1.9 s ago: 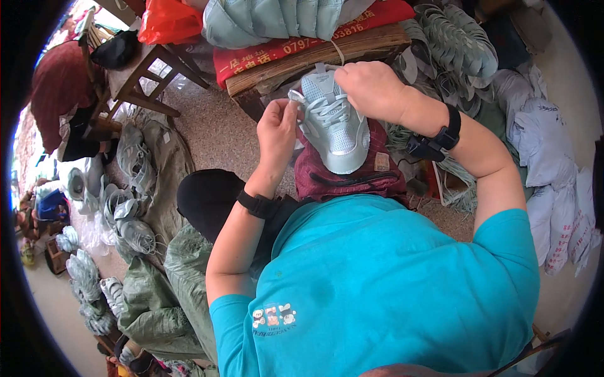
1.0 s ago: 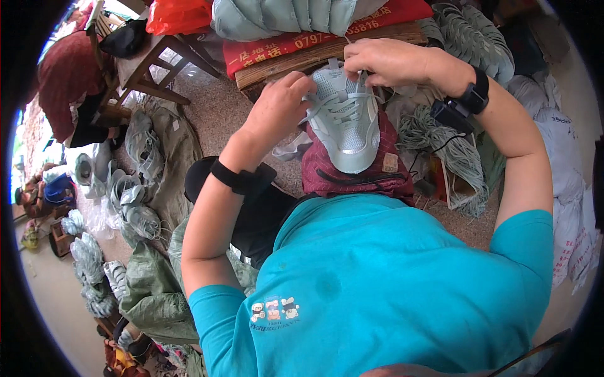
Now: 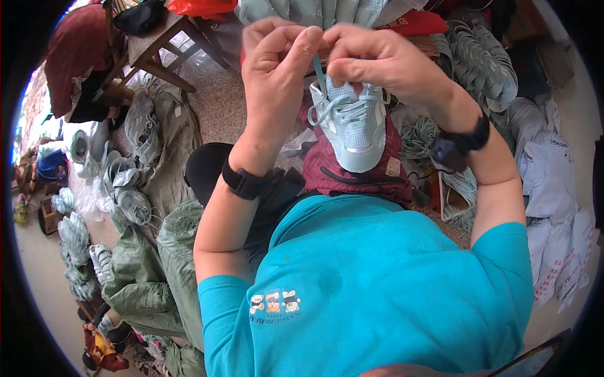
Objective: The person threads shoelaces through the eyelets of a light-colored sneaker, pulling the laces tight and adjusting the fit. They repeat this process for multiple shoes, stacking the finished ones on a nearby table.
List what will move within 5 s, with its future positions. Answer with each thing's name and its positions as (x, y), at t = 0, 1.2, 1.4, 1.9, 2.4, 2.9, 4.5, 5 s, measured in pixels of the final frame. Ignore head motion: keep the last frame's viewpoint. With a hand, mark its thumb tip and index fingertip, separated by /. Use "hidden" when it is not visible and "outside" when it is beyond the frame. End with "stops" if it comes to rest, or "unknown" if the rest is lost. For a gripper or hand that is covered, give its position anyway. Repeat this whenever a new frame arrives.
light blue sneaker upper: (351, 124) (352, 120) (352, 120) (353, 120) (354, 119) (353, 120) (376, 196) (376, 196)
light blue shoelace: (332, 104) (348, 102) (347, 102) (350, 102) (350, 103) (349, 100) hidden hidden
light blue sneaker upper: hidden hidden hidden hidden hidden hidden (266, 133) (335, 105)
left hand: (314, 35)/(318, 36) (308, 95)/(313, 101) (312, 103)/(312, 109) (316, 99)/(310, 107) (319, 91)/(314, 104) (316, 98)/(312, 90) (299, 165)/(300, 155) (315, 145)/(323, 119)
right hand: (334, 73)/(331, 79) (377, 81)/(376, 77) (375, 83)/(374, 75) (380, 83)/(368, 74) (371, 84)/(372, 79) (361, 63)/(364, 73) (260, 109)/(274, 124) (366, 98)/(350, 88)

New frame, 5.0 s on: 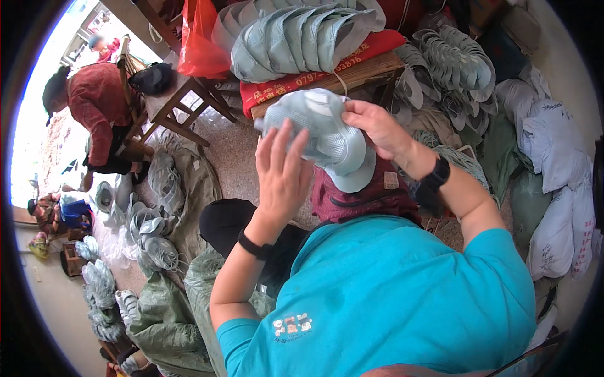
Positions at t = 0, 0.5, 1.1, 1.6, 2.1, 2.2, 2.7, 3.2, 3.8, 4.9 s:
light blue sneaker upper: (319, 127) (357, 128) (349, 126) (347, 134) (351, 135) (349, 141) (333, 136) (337, 135) (352, 126) (347, 133)
light blue shoelace: hidden hidden hidden hidden hidden hidden hidden hidden (394, 141) (352, 135)
left hand: (309, 162)/(309, 138) (332, 117)/(321, 93) (336, 92)/(313, 52) (348, 117)/(352, 107) (326, 110)/(312, 96) (328, 112)/(314, 99) (327, 122)/(296, 108) (329, 127)/(298, 107) (351, 165)/(352, 168) (348, 147)/(342, 135)
right hand: (343, 116)/(329, 112) (374, 82)/(354, 93) (370, 84)/(347, 87) (368, 91)/(349, 96) (352, 96)/(352, 83) (343, 109)/(348, 88) (380, 142)/(378, 135) (426, 152)/(428, 152) (436, 130)/(434, 126) (367, 134)/(365, 129)

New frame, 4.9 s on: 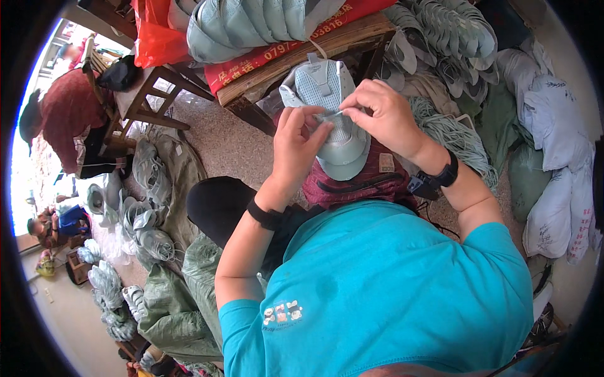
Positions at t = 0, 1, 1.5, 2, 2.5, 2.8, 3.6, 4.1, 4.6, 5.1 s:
light blue shoelace: (334, 114) (333, 116) (330, 118) (320, 117) (286, 137) (300, 127) (338, 112) (334, 113) (330, 113) (321, 122)
left hand: (330, 127)/(322, 113) (333, 130)/(325, 117) (332, 131)/(323, 118) (300, 125)/(300, 118) (137, 248)/(136, 242) (151, 172)/(156, 162) (311, 126)/(307, 138) (315, 127)/(314, 143) (316, 123)/(315, 134) (305, 126)/(305, 113)
right hand: (351, 112)/(349, 107) (341, 115)/(341, 112) (335, 117)/(336, 112) (340, 114)/(337, 106) (385, 114)/(384, 111) (420, 96)/(410, 93) (401, 94)/(395, 86) (356, 107)/(357, 115) (351, 114)/(355, 111) (354, 108)/(335, 93)

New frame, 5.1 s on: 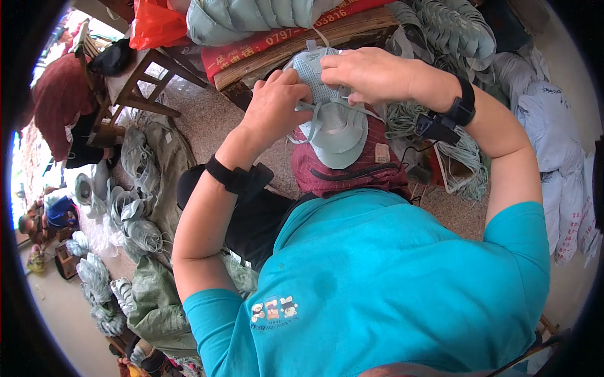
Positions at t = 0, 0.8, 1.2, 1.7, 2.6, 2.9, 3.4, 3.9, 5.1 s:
light blue sneaker upper: (330, 108) (327, 108) (329, 107) (328, 106) (332, 108) (332, 108) (326, 104) (327, 95) (315, 103)
light blue shoelace: (321, 111) (317, 109) (318, 106) (320, 103) (332, 86) (320, 72) (314, 63) (358, 90) (256, 94)
left hand: (304, 115)/(304, 101) (315, 100)/(306, 104) (314, 95)/(300, 97) (307, 103)/(307, 100) (322, 79)/(324, 75) (314, 70)/(313, 64) (294, 58)/(310, 55) (345, 165)/(333, 198) (195, 83)/(205, 98)
right hand: (354, 99)/(337, 83) (350, 102)/(338, 85) (343, 106)/(339, 84) (346, 105)/(340, 85) (335, 68)/(339, 75) (324, 63)/(321, 66) (298, 5)/outside outside (322, 92)/(315, 87)

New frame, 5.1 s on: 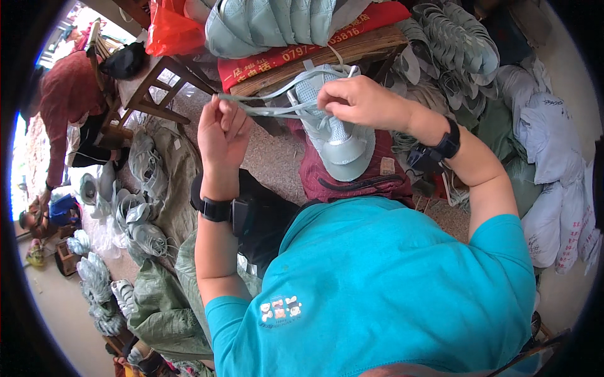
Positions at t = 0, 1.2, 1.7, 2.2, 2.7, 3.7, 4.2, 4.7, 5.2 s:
light blue shoelace: (274, 109) (267, 91) (293, 66) (240, 52) (344, 51) (328, 112) (334, 113) stops
left hand: (214, 95)/(224, 110) (207, 79)/(235, 88) (143, 122)/(147, 124) (73, 155)/(77, 138) (355, 91)/(362, 89) (269, 105)/(280, 102) (303, 117)/(314, 123) (314, 122)/(320, 135) (315, 117)/(311, 107)
right hand: (335, 109)/(329, 104) (300, 82)/(289, 91) (409, 45)/(393, 39) (317, 24)/(294, 24) unknown

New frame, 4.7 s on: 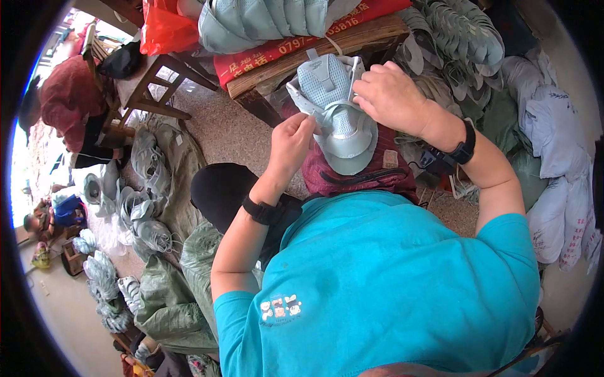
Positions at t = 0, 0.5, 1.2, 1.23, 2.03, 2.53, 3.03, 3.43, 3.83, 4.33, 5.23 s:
light blue shoelace: (334, 107) (336, 107) (333, 105) (333, 105) (329, 116) (328, 96) (327, 87) (335, 92) (329, 98) (332, 101) (334, 102)
left hand: (313, 115)/(320, 129) (314, 110)/(309, 100) (318, 94)/(311, 104) (318, 91)/(312, 103) (321, 135)/(315, 130) (314, 109)/(313, 104) (212, 57)/(224, 52) (150, 129)/(152, 133) (240, 93)/(251, 90) (300, 105)/(308, 114) (309, 106)/(306, 114)
right hand: (360, 101)/(364, 93) (367, 97)/(359, 81) (343, 87)/(352, 88) (341, 85)/(350, 87) unknown

